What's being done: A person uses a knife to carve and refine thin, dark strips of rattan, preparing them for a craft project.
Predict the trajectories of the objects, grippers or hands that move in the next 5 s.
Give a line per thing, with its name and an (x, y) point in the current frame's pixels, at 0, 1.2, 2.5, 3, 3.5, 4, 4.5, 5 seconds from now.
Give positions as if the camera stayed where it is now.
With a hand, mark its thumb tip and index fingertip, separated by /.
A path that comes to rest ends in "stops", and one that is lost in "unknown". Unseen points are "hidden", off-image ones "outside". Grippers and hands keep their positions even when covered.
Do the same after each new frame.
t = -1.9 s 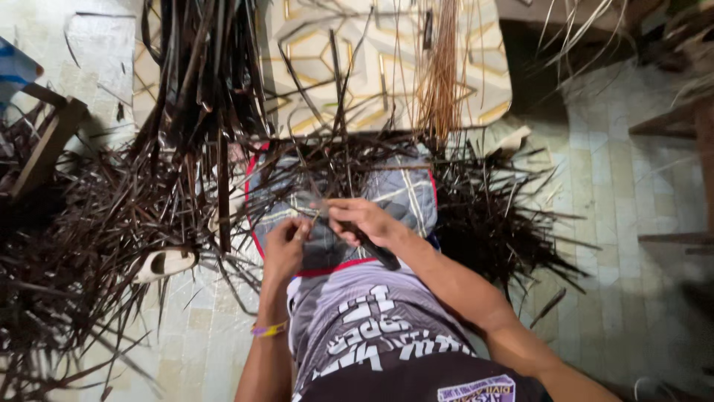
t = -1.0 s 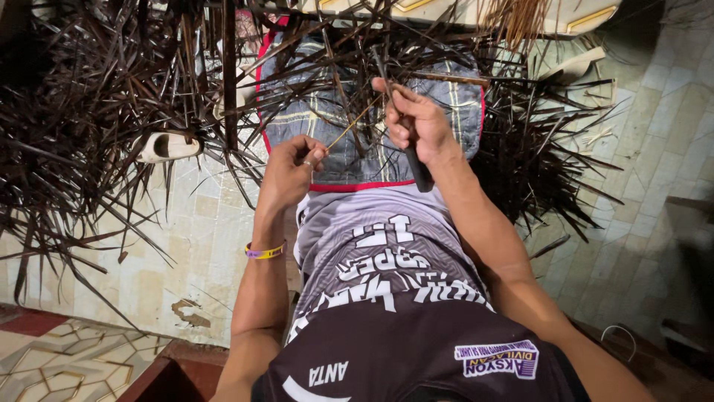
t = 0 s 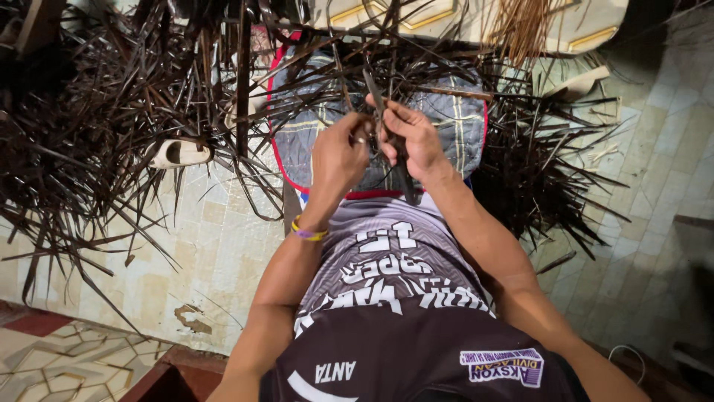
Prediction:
black-handled knife: (389, 134) (406, 128) (400, 130) (403, 128) (403, 127) (397, 131) stops
thin rattan strip: (385, 98) (373, 111) (389, 101) (365, 110) (377, 115) (381, 107) (369, 113) (343, 111)
left hand: (367, 128)/(374, 124) (329, 137)/(333, 136) (368, 112)/(376, 109) (307, 131)/(316, 119) (342, 125)/(349, 121) (355, 129)/(367, 108) (342, 122)/(345, 123) (283, 118)/(290, 123)
right hand: (387, 111)/(375, 96) (401, 94)/(391, 89) (395, 96)/(392, 96) (398, 92)/(394, 94) (399, 93)/(396, 95) (391, 97)/(389, 95) stops

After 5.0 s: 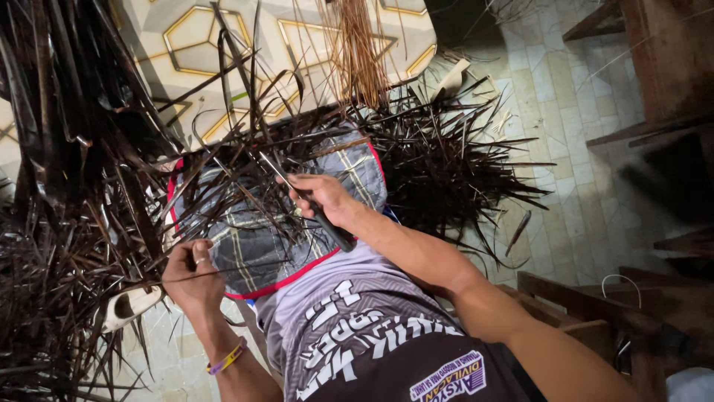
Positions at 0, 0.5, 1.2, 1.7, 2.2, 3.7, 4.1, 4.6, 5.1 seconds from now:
black-handled knife: (308, 203) (306, 207) (320, 196) (322, 187) (294, 212) (294, 218) (325, 175) (335, 173) (301, 228)
thin rattan strip: (251, 210) (243, 206) (284, 193) (296, 193) (280, 187) (268, 198) (250, 213) (266, 208) (275, 193)
left hand: (200, 242)/(209, 243) (208, 243)/(207, 240) (273, 210)/(272, 197) (275, 220)/(281, 217) (266, 198)/(278, 204) (257, 218)/(264, 226) (213, 269)/(220, 270) (231, 255)/(239, 263) (262, 221)/(265, 223)
right hand: (289, 180)/(287, 180) (281, 186)/(280, 191) (293, 174)/(296, 180) (297, 172)/(292, 171) (279, 194)/(261, 186) (275, 213)/(255, 205) (311, 155)/(300, 152) (319, 149)/(310, 149) (277, 209)/(256, 205)

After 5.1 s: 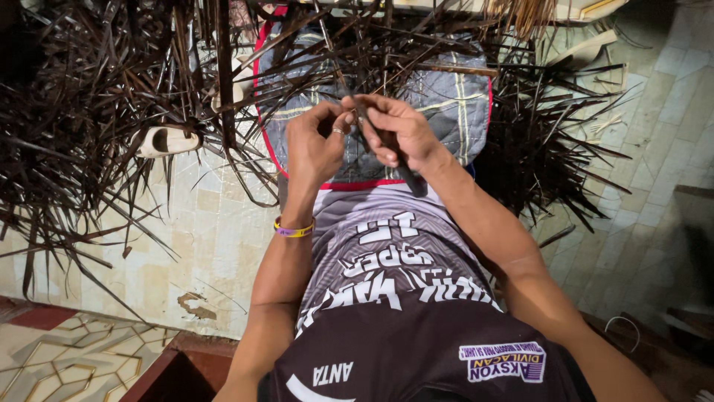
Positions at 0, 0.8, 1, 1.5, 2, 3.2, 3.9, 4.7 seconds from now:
black-handled knife: (386, 143) (422, 124) (382, 152) (411, 133) (410, 117) (420, 115) (438, 100) (403, 128)
thin rattan strip: (377, 92) (373, 97) (378, 84) (393, 79) (380, 94) (372, 95) (158, 85) (401, 68)
left hand: (349, 116)/(350, 120) (319, 140)/(325, 152) (339, 126)/(343, 134) (332, 127)/(343, 139) (324, 140)/(331, 156) (327, 123)/(330, 124) (149, 153)/(156, 152) (357, 121)/(358, 131)
right hand: (370, 111)/(352, 96) (415, 81)/(401, 53) (360, 120)/(339, 112) (399, 91)/(375, 76) (403, 90)/(383, 71) (417, 79)/(403, 66) (447, 67)/(437, 49) (392, 93)/(373, 82)

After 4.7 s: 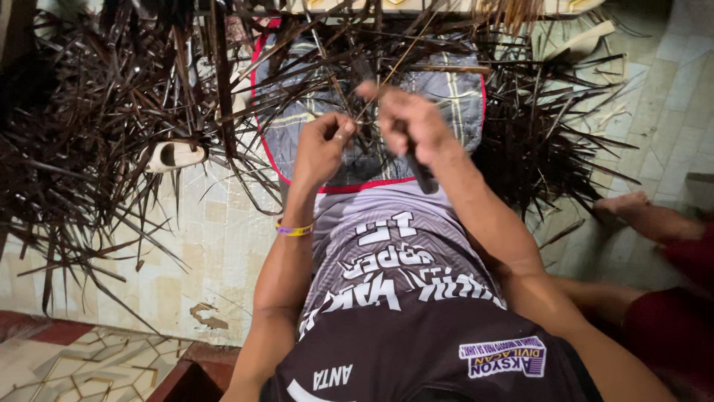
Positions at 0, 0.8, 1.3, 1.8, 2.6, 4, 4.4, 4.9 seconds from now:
black-handled knife: (398, 128) (422, 114) (428, 108) (434, 100) (427, 109) (469, 101) (400, 123) (397, 118)
thin rattan strip: (393, 69) (317, 96) (219, 116) (273, 112) (359, 104) (256, 90) (318, 48) (318, 38)
left hand: (353, 124)/(355, 133) (267, 152)/(267, 155) (199, 170)/(203, 172) (183, 165)/(186, 166) (311, 149)/(314, 151) (247, 137)/(245, 135) (328, 95)/(327, 95) (335, 72)/(336, 72)
right hand: (386, 94)/(367, 85) (415, 77)/(400, 65) (427, 71)/(411, 59) (436, 64)/(418, 46) (422, 79)/(405, 59) (496, 54)/(485, 39) (376, 109)/(379, 97) (382, 78)/(376, 100)

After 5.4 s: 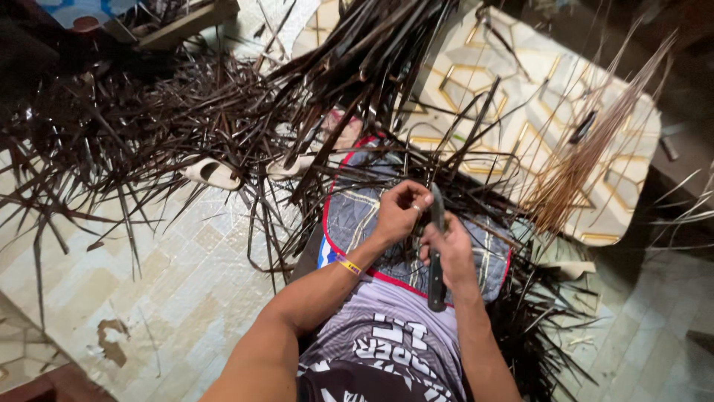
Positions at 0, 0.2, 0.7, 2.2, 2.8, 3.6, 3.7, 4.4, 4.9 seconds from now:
black-handled knife: (437, 248) (435, 253) (438, 248) (509, 290) (506, 296) (474, 267) stops
gray plaid mat with red trim: (415, 229) (415, 229) (415, 229) (417, 224) (411, 228) (434, 223) stops
bunch of dark rattan shavings: (435, 181) (435, 181) (435, 181) (435, 181) (435, 181) (435, 181) (435, 181) (442, 194) (430, 197)
left hand: (432, 195)/(428, 191) (430, 193)/(424, 187) (422, 195)/(417, 188) (361, 212)/(333, 194) (319, 217)/(313, 219) (390, 201)/(367, 174) (447, 226)/(440, 176) (466, 212)/(460, 172) (445, 196)/(453, 196)
right hand: (427, 225)/(433, 217) (417, 239)/(432, 228) (422, 235)/(430, 230) (486, 262)/(506, 268) (490, 275)/(499, 273) (468, 247)/(463, 245) (463, 250)/(460, 255) (470, 247)/(468, 258) (469, 248)/(467, 260)

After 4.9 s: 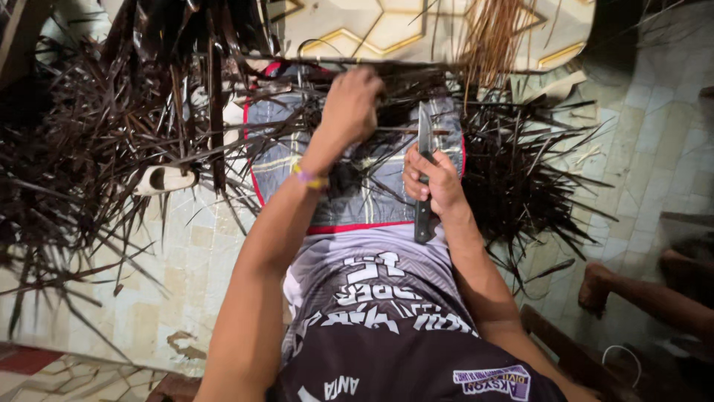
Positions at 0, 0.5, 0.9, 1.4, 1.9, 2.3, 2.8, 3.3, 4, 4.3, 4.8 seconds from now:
black-handled knife: (424, 173) (423, 173) (423, 172) (424, 171) (425, 170) (426, 172) (420, 200) (421, 196) (442, 177) (448, 138) (495, 196)
bunch of dark rattan shavings: (357, 109) (350, 114) (354, 115) (353, 111) (326, 119) (270, 92) (572, 132) hidden hidden hidden hidden
left hand: (371, 100)/(380, 95) (372, 153)/(354, 65) (368, 137)/(369, 83) (370, 138)/(366, 95) (339, 130)/(340, 110) (277, 114)/(281, 98) (526, 157)/(563, 131) (363, 139)/(359, 103) (362, 160)/(371, 131) (294, 134)/(274, 109) (331, 145)/(313, 126)
right hand: (411, 153)/(415, 166) (409, 155)/(412, 165) (408, 157)/(411, 164) (409, 152)/(409, 164) (412, 148)/(412, 163) (417, 148)/(416, 161) (402, 164)/(417, 173) (414, 157)/(407, 159) (434, 147)/(428, 139) (424, 120)/(427, 90) (494, 166)/(499, 153)

